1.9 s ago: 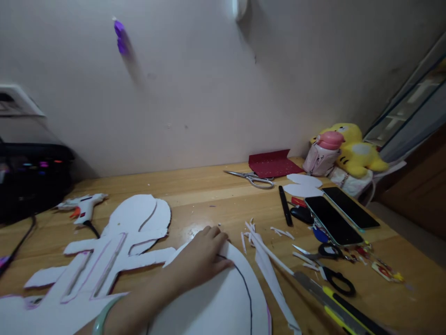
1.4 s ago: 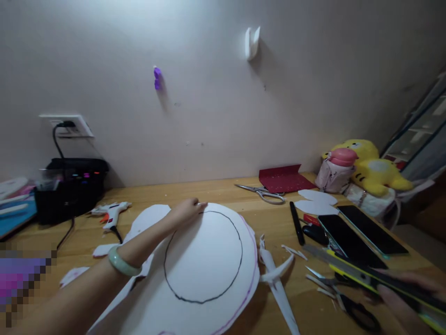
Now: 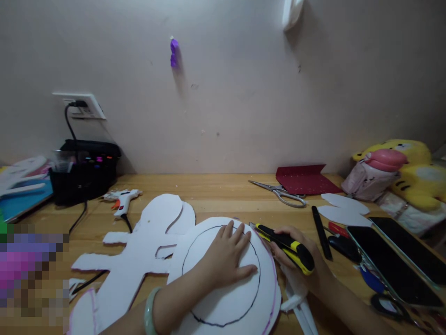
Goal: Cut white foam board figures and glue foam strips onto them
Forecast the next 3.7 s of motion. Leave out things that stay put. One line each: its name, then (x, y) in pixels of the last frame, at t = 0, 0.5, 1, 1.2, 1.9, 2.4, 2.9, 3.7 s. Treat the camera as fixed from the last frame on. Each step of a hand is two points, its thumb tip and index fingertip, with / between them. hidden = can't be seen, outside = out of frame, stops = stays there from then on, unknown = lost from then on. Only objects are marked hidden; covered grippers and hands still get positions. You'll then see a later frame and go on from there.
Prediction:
yellow and black utility knife: (284, 246) (291, 249) (296, 250) (298, 251) (302, 259) (305, 268) (306, 276) (314, 295)
right hand: (275, 242)/(276, 236) (280, 247)/(277, 239) (285, 250)/(283, 243) (287, 251)/(285, 244) (291, 257)/(289, 250) (292, 264)/(291, 256) (296, 269)/(295, 263) (300, 287)/(303, 281)

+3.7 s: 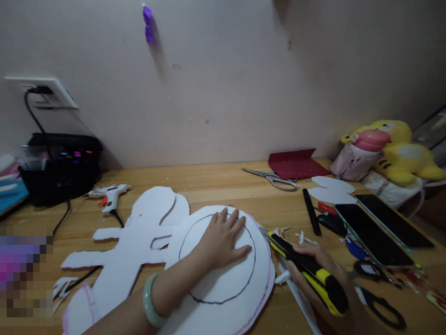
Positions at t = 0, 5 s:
white foam board figure with black circle: (216, 274) (239, 266)
yellow and black utility knife: (305, 267) (420, 173)
left hand: (250, 249)/(243, 220) (199, 208)/(203, 217)
right hand: (293, 262)/(295, 256) outside/(428, 161)

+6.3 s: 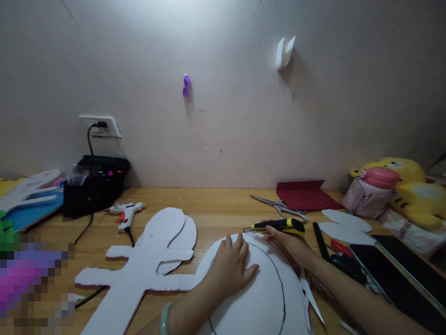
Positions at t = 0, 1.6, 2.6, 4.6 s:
white foam board figure with black circle: (251, 298) (249, 309) (248, 312) (250, 316)
yellow and black utility knife: (277, 226) (285, 226) (294, 233) hidden
right hand: (264, 226)/(262, 225) (275, 227)/(272, 227) (281, 232)/(276, 234) unknown

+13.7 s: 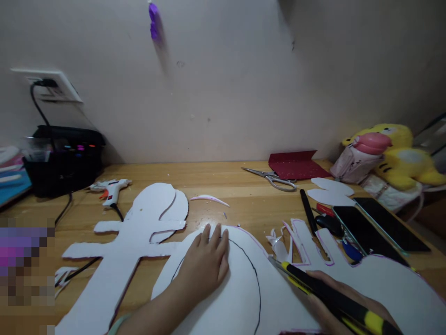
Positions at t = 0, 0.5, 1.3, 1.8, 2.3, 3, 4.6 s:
white foam board figure with black circle: (268, 300) (267, 291) (251, 287) (253, 294) (266, 294) (234, 290) (224, 274)
yellow and black utility knife: hidden (353, 282) (283, 247) (292, 259) (284, 241) (330, 220) (281, 227)
thin curved foam strip: (210, 197) (210, 197) (210, 197) (210, 197) (210, 197) (210, 197) (229, 186)
thin pink-edged foam strip: hidden (253, 235) (256, 254) (263, 271) (255, 241) (241, 191) hidden
left hand: (222, 254)/(227, 233) (221, 254)/(225, 234) (221, 250)/(216, 262) (219, 265)/(214, 279) (219, 253)/(210, 274) (208, 246)/(201, 257) (227, 195)/(223, 190)

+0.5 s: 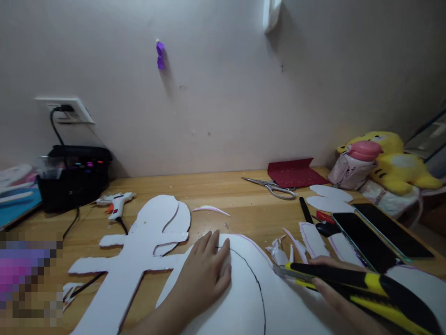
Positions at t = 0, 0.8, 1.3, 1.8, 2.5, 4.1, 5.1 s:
white foam board figure with black circle: (272, 305) (254, 299) (256, 307) (269, 306) (238, 305) (227, 288) (227, 288)
yellow and black utility knife: (352, 288) (283, 256) (290, 266) (282, 249) (322, 227) (281, 235) hidden
bunch of white foam offcuts: (279, 254) (279, 254) (279, 254) (279, 254) (279, 254) (279, 254) (240, 232)
thin curved foam strip: (211, 208) (211, 208) (211, 208) (211, 208) (211, 208) (229, 196) hidden
thin pink-edged foam strip: (254, 245) (258, 264) (264, 280) (255, 250) (240, 201) hidden hidden
left hand: (223, 265)/(226, 245) (222, 260)/(218, 273) (221, 275)/(216, 289) (220, 263)/(212, 284) (210, 258)/(203, 269) (227, 205)/(224, 200) (262, 202)/(261, 191)
right hand: (324, 289)/(314, 267) (279, 292)/(274, 279) (285, 311)/(277, 279) (273, 266)/(268, 256) (306, 204)/(298, 220) (272, 229)/(274, 225) unknown

